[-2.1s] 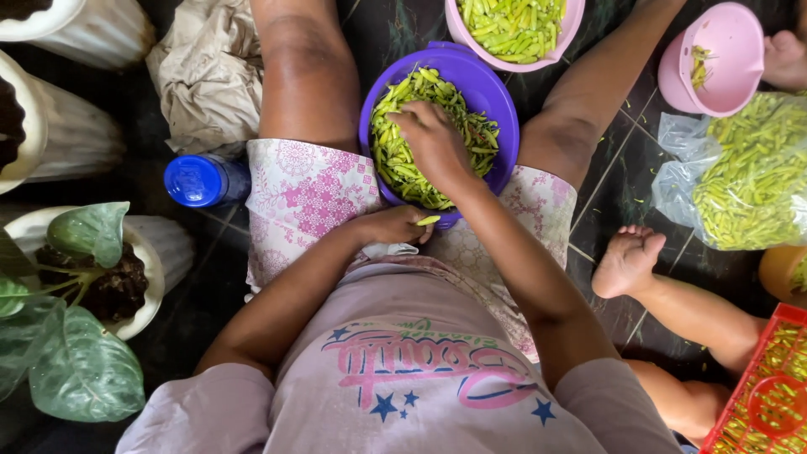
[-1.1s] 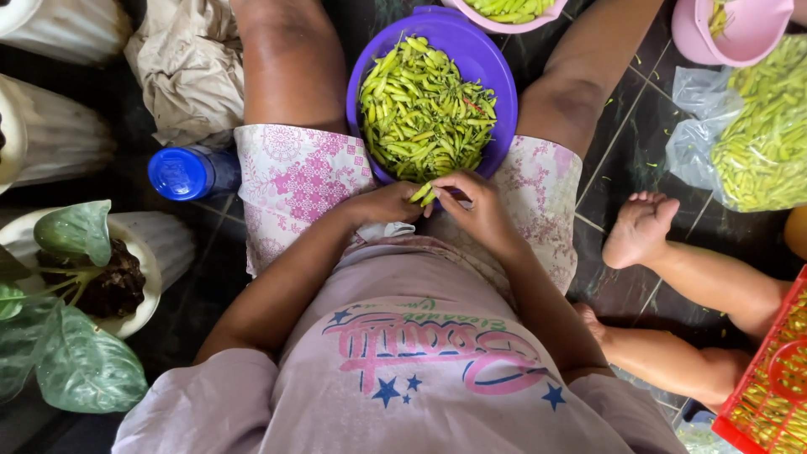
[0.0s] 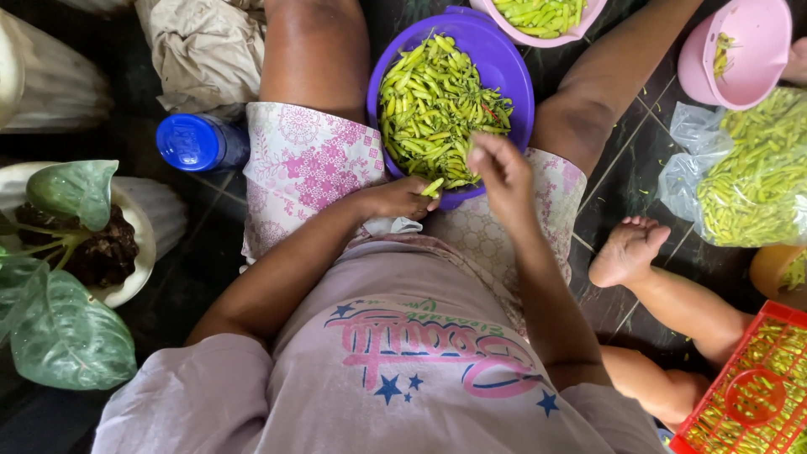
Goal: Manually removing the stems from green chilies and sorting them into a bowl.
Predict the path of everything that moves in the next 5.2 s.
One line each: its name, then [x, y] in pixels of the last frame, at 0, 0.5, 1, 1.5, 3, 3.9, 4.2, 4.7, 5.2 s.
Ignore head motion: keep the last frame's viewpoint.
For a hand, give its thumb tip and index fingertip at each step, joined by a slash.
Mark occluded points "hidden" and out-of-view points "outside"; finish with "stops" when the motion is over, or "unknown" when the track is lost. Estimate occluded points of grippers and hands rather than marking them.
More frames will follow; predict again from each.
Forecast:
small bunch of green chilies: [432, 188] [430, 187] [434, 189] [425, 201] [427, 200] [428, 203] [427, 207] [434, 203] [431, 197]
left hand: [431, 204]/[427, 213] [431, 203]/[428, 214] [434, 203]/[428, 214] [433, 210]/[424, 223] [433, 210]/[425, 221] [424, 214]/[420, 225] [424, 216]/[418, 227] [428, 211]/[424, 224] [426, 216]/[427, 223]
right hand: [476, 150]/[473, 135] [438, 113]/[441, 106] [447, 196]/[452, 196] [432, 203]/[444, 200] [431, 195]/[427, 190] [436, 198]/[437, 194] [433, 198]/[434, 198] [455, 159]/[454, 133] [421, 203]/[419, 187]

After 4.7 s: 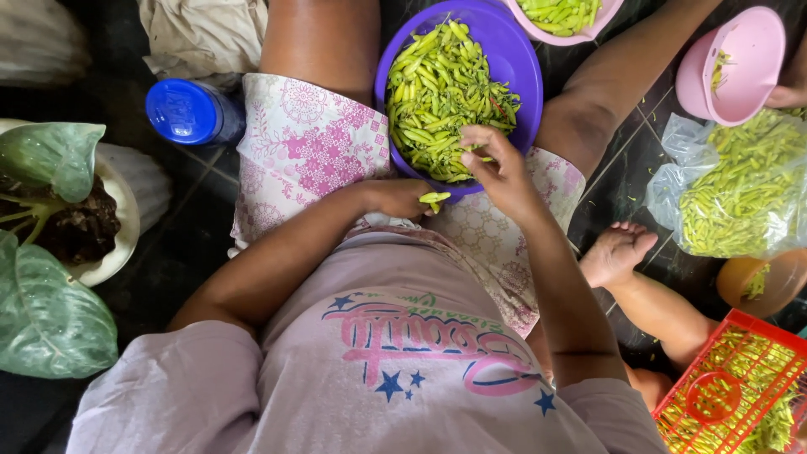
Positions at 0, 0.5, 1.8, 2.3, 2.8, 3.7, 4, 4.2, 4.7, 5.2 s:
right hand: [463, 157]/[464, 130] [423, 199]/[423, 182] [477, 98]/[478, 95] [451, 176]/[460, 178] [436, 184]/[443, 192] [444, 63]/[445, 55] [437, 84]/[438, 65] [453, 106]/[451, 95] [470, 201]/[467, 192] [448, 193]/[455, 186]

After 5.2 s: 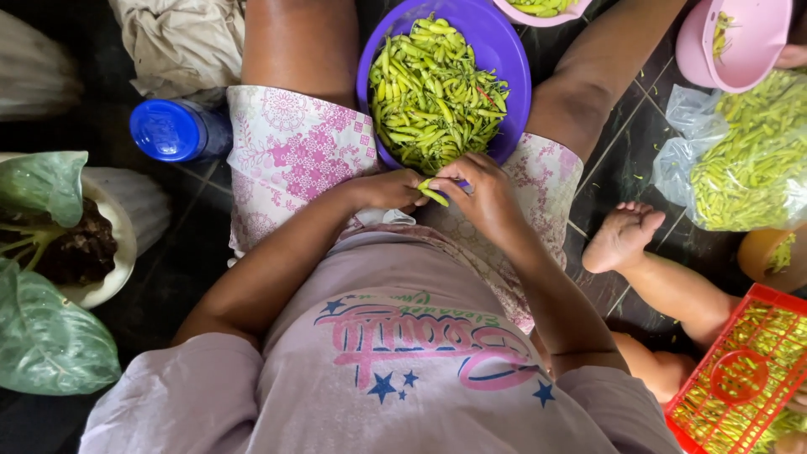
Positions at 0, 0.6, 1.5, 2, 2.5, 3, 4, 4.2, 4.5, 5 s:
small bunch of green chilies: [432, 193] [429, 194] [430, 194] [425, 203] [427, 203] [428, 201] [423, 203] [418, 207] [419, 210] [421, 204]
left hand: [420, 199]/[413, 210] [420, 197]/[414, 209] [418, 201]/[414, 211] [412, 206]/[406, 219] [414, 205]/[409, 217] [416, 203]/[413, 215] [410, 206]/[406, 220] [408, 210]/[401, 221] stops
right hand: [436, 183]/[443, 176] [466, 117]/[465, 98] [445, 188]/[438, 184] [423, 193]/[428, 189] [448, 123]/[436, 104] [435, 137]/[436, 127] [425, 193]/[426, 190] [419, 202]/[419, 199] [421, 207]/[418, 204] [435, 202]/[436, 175]

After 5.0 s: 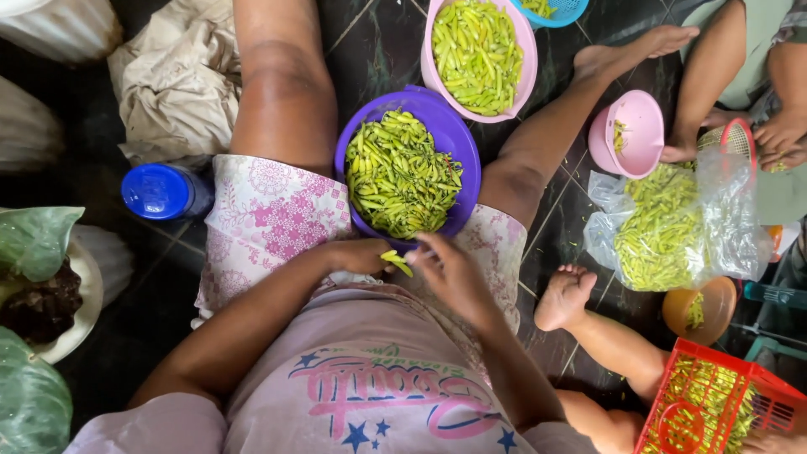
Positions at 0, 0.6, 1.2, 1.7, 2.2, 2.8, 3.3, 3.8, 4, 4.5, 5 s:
left hand: [386, 267]/[377, 280] [385, 267]/[372, 276] [391, 263]/[385, 276] [387, 260]/[388, 278] [390, 260]/[392, 277] [393, 259]/[397, 277] [385, 248]/[386, 266] [388, 247]/[388, 265] [383, 247]/[386, 266] [382, 244]/[386, 263] [381, 243]/[383, 260]
right hand: [412, 258]/[413, 234] [389, 259]/[400, 243] [384, 249]/[385, 240] [539, 98]/[547, 85] [462, 187]/[478, 160] [473, 204]/[480, 177] [448, 236]/[447, 209] [443, 229]/[440, 205] [442, 217]/[439, 197] [442, 204]/[465, 175] [441, 203]/[465, 174]

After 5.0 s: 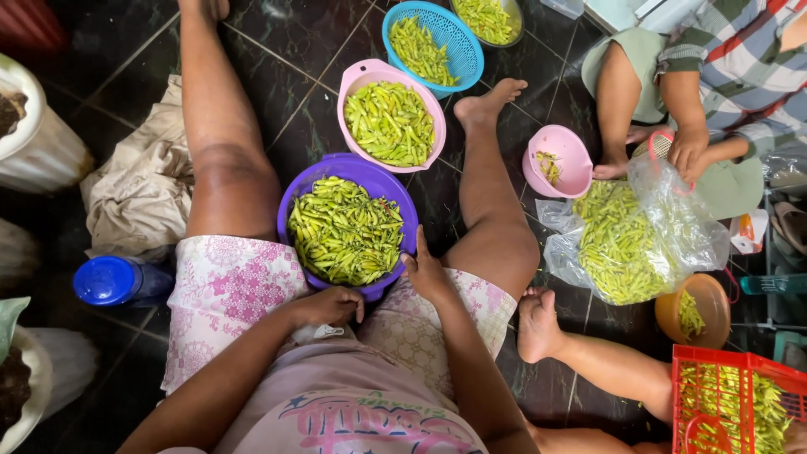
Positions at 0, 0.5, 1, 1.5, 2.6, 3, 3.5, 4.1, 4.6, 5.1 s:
left hand: [355, 306]/[359, 322] [356, 305]/[359, 319] [359, 307]/[361, 322] [349, 307]/[354, 321] [361, 303]/[361, 317] [361, 301]/[365, 315] [355, 304]/[359, 318] [360, 297]/[368, 309] [360, 303]/[367, 317] [371, 302]/[378, 310]
right hand: [402, 258]/[418, 229] [399, 257]/[415, 226] [403, 246]/[420, 217] [398, 240]/[417, 203] [405, 240]/[416, 213] [407, 247]/[408, 222] [459, 227]/[484, 208] [576, 232]/[592, 228] [387, 241]/[392, 208] [372, 250]/[374, 219]

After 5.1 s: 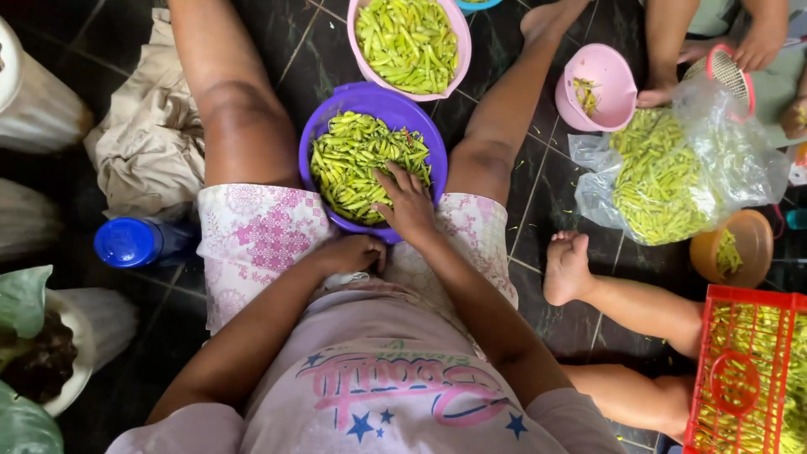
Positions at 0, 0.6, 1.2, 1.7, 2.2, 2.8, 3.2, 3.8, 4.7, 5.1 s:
single green chili: hidden hidden [390, 174] [389, 209] [371, 224] [379, 248] [373, 248] [371, 251] [430, 113] hidden
left hand: [378, 257]/[386, 264] [373, 257]/[382, 264] [370, 265]/[375, 279] [376, 261]/[383, 271] [376, 259]/[383, 269] [376, 260]/[374, 271] [372, 259]/[374, 271] [364, 264]/[376, 275] [382, 252]/[387, 260] [382, 253]/[390, 257]
right hand: [374, 201]/[374, 167] [389, 161]/[397, 148] [403, 186]/[397, 165] [386, 207]/[386, 200] [383, 223]/[385, 216] [397, 243]/[396, 240] [382, 247]/[385, 243] [394, 234]/[390, 226] [439, 126]/[443, 104] [405, 190]/[403, 172]

